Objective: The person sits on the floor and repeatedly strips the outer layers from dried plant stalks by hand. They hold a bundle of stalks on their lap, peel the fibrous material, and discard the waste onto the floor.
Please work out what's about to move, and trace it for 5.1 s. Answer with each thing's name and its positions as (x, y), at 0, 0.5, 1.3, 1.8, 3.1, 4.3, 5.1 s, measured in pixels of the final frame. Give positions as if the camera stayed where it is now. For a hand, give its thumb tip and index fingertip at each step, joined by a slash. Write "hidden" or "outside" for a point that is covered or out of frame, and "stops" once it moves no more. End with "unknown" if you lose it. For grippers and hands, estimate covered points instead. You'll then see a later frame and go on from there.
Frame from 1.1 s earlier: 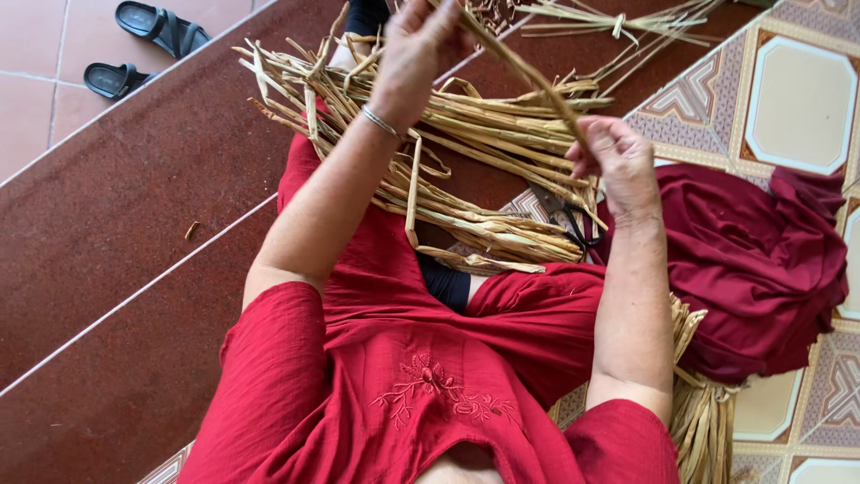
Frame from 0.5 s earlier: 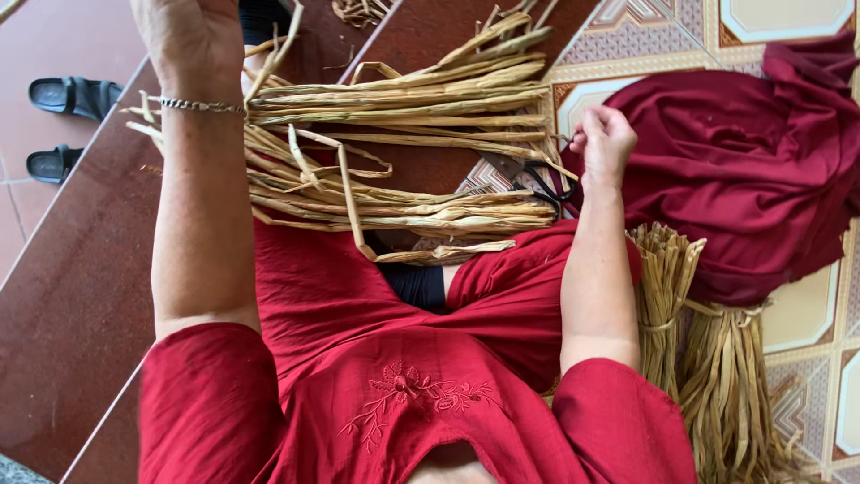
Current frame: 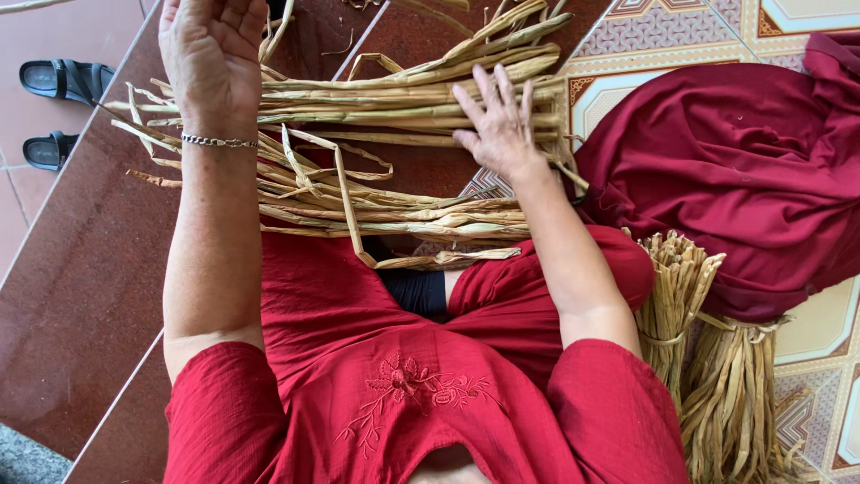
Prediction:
small bunch of dried stalks: hidden (267, 15) (452, 113) (475, 118) (443, 43) (391, 214) hidden
large loose bundle of dried stalks: (363, 208) (363, 208) (363, 208) (363, 208) (363, 208) (363, 208) (391, 212)
left hand: outside (188, 1)/(202, 1) (451, 98)/(468, 105) (454, 71)/(459, 76) outside (295, 210)/(275, 222) (342, 236)/(337, 190)
right hand: (460, 131)/(463, 86) (492, 47)/(469, 32) (569, 102)/(563, 94) (513, 210)/(502, 175) (649, 151)/(637, 126) (510, 234)/(512, 184) (502, 217)/(485, 199)

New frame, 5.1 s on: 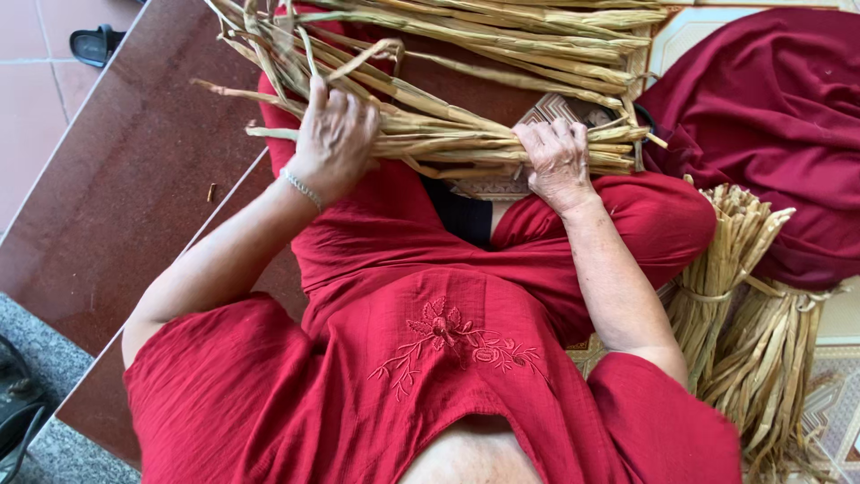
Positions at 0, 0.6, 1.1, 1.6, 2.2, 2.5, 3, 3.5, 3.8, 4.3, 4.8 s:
large loose bundle of dried stalks: (417, 134) (399, 124) (403, 120) (389, 122) (399, 130) (408, 145) stops
single thick pale dried stalk: hidden hidden hidden hidden hidden hidden (481, 75) (481, 75) (470, 75) (484, 89) (470, 91)
left hand: (363, 153)/(364, 102) (321, 30)/outside outside outside outside (334, 20)/(340, 14) (463, 100)/(473, 70) (459, 132)/(454, 123) (462, 94)/(469, 48) (467, 85)/(475, 74) (478, 74)/(478, 55)
right hand: (531, 155)/(516, 130) (516, 178)/(499, 125) (517, 162)/(499, 125) (520, 158)/(498, 125) (517, 177)/(500, 139) (518, 144)/(527, 119) (545, 103)/(545, 105) (536, 82)/(539, 79) (544, 89)/(544, 92) (559, 112)/(555, 107) (538, 112)/(542, 99)

